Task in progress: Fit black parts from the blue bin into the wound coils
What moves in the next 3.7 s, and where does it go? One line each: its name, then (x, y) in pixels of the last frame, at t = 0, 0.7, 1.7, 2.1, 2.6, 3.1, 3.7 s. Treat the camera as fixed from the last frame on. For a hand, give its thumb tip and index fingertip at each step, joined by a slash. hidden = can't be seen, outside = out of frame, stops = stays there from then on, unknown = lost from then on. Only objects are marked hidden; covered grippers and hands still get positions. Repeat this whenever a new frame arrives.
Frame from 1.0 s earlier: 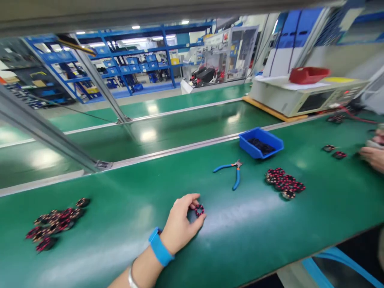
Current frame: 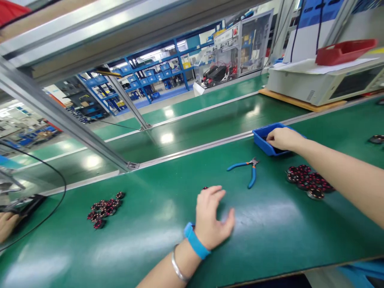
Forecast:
left hand: (230, 207)/(226, 191) (288, 186)/(282, 175) (240, 216)/(239, 210) (241, 210)/(236, 206) (242, 212)/(238, 207) (243, 213)/(239, 209) (244, 215)/(240, 210)
right hand: (264, 143)/(268, 143) (265, 139)/(269, 141) (242, 201)/(238, 201) (239, 198)/(241, 204) (239, 199)/(238, 204) (239, 201)/(238, 205) (242, 202)/(243, 207)

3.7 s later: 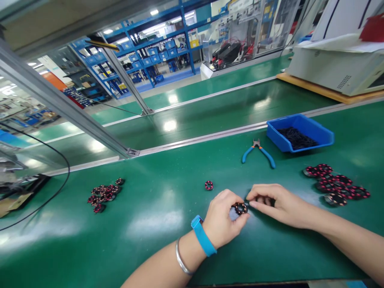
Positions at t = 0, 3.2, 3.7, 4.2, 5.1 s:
copper and black wound coil: (241, 208) hidden (210, 191) stops
left hand: (247, 214)/(244, 209) (16, 230)/(22, 230) (220, 193)/(215, 183) (283, 232)/(274, 204) (266, 198)/(260, 181)
right hand: (248, 201)/(247, 206) (122, 247)/(124, 245) unknown

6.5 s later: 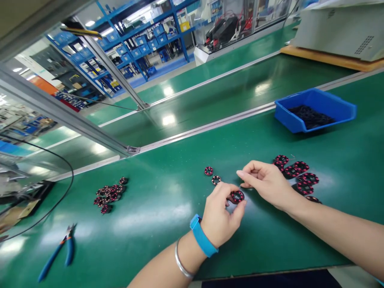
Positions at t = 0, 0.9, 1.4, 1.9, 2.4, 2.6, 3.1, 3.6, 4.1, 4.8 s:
red and black wound coil: (237, 197) (237, 198) (238, 198) (237, 197) (238, 200) (239, 200) (240, 204) (231, 193) (223, 182) (223, 182)
copper and black wound coil: (314, 200) (314, 200) (314, 200) (314, 200) (314, 200) (314, 200) (314, 200) (314, 200) (314, 200) (272, 207)
left hand: (242, 202)/(242, 194) (243, 202)/(242, 196) (242, 202)/(243, 197) (242, 202)/(243, 195) (243, 204)/(245, 198) (244, 206)/(242, 194) (244, 212)/(241, 191) (243, 201)/(240, 184) (300, 208)/(297, 194) (307, 220)/(298, 214)
right hand: (233, 178)/(243, 179) (234, 176)/(244, 179) (234, 176)/(243, 180) (237, 178)/(246, 186) (247, 188)/(247, 197) (246, 190)/(247, 198) (245, 196)/(246, 206) (274, 148)/(276, 146) stops

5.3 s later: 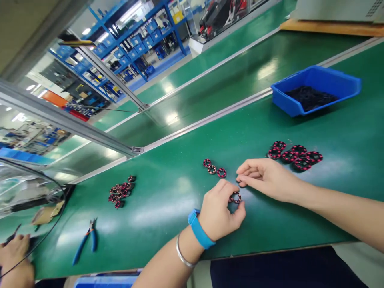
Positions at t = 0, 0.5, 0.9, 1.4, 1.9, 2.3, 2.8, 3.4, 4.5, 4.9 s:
copper and black wound coil: (236, 198) (231, 192) (231, 191) (231, 191) (232, 192) (232, 192) (233, 192) (233, 192) (215, 177) (215, 177)
red and black wound coil: hidden hidden hidden hidden hidden hidden hidden hidden (270, 170) (256, 183)
left hand: (241, 202)/(240, 193) (236, 196)/(236, 189) (235, 196)/(236, 191) (235, 196)/(236, 191) (235, 196)/(236, 191) (234, 197)/(233, 188) (235, 199)/(235, 185) (235, 199)/(234, 185) (276, 180)/(276, 157) (261, 189)/(263, 179)
right hand: (236, 180)/(239, 178) (232, 179)/(236, 177) (231, 181)/(235, 178) (232, 181)/(235, 183) (232, 182)/(234, 184) (240, 180)/(235, 180) (239, 183)/(241, 192) (242, 188)/(236, 196) (285, 105)/(290, 103) (262, 143)/(263, 147)

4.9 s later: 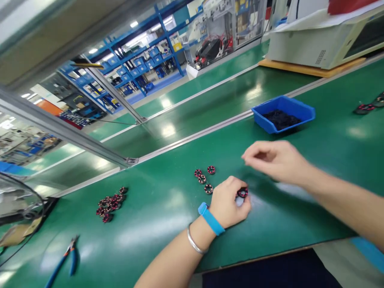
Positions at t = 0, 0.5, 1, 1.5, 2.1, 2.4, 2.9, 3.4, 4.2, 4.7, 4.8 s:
red and black wound coil: (242, 193) (230, 190) (231, 190) (230, 190) (231, 191) (232, 190) (232, 191) (213, 174) stops
red and black wound coil: hidden hidden hidden hidden hidden hidden hidden hidden (262, 174) (238, 187) (231, 192)
left hand: (247, 199)/(248, 189) (234, 193)/(237, 188) (234, 192)/(237, 189) (234, 192)/(236, 190) (235, 195)/(234, 186) (234, 196)/(234, 184) (232, 195)/(231, 180) (267, 179)/(257, 152) (269, 174)/(260, 159) (246, 193)/(244, 167) (245, 200)/(233, 169)
right hand: (244, 156)/(245, 159) (230, 178)/(237, 180) (229, 182)/(236, 183) (230, 184)/(239, 185) (238, 182)/(234, 183) (239, 184)/(238, 192) (238, 190)/(231, 195) (272, 124)/(271, 122) (264, 122)/(261, 124) (247, 170)/(247, 172) (248, 171)/(248, 174)

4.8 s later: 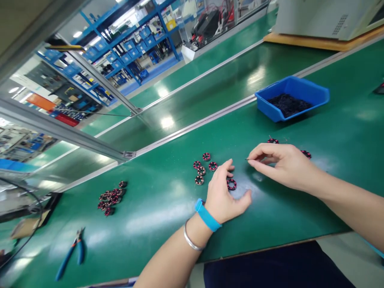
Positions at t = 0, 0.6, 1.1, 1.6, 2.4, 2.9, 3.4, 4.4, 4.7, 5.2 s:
small black part: (247, 159) (238, 176) (235, 178) (234, 179) (235, 181) (233, 183) (233, 179) (232, 182) (233, 183) hidden
left hand: (246, 192)/(234, 160) (231, 197)/(217, 165) (229, 189)/(232, 185) (229, 189)/(232, 186) (229, 190)/(232, 179) (231, 191)/(234, 179) (230, 191)/(227, 173) (228, 191)/(225, 172) (230, 192)/(227, 171) (229, 190)/(225, 168)
right hand: (250, 162)/(250, 165) (240, 176)/(243, 182) (238, 177)/(240, 183) (237, 178)/(240, 185) (238, 180)/(243, 186) (238, 182)/(236, 188) (235, 182)/(234, 183) (237, 181)/(233, 186) (235, 181)/(234, 187) (235, 186)/(231, 192)

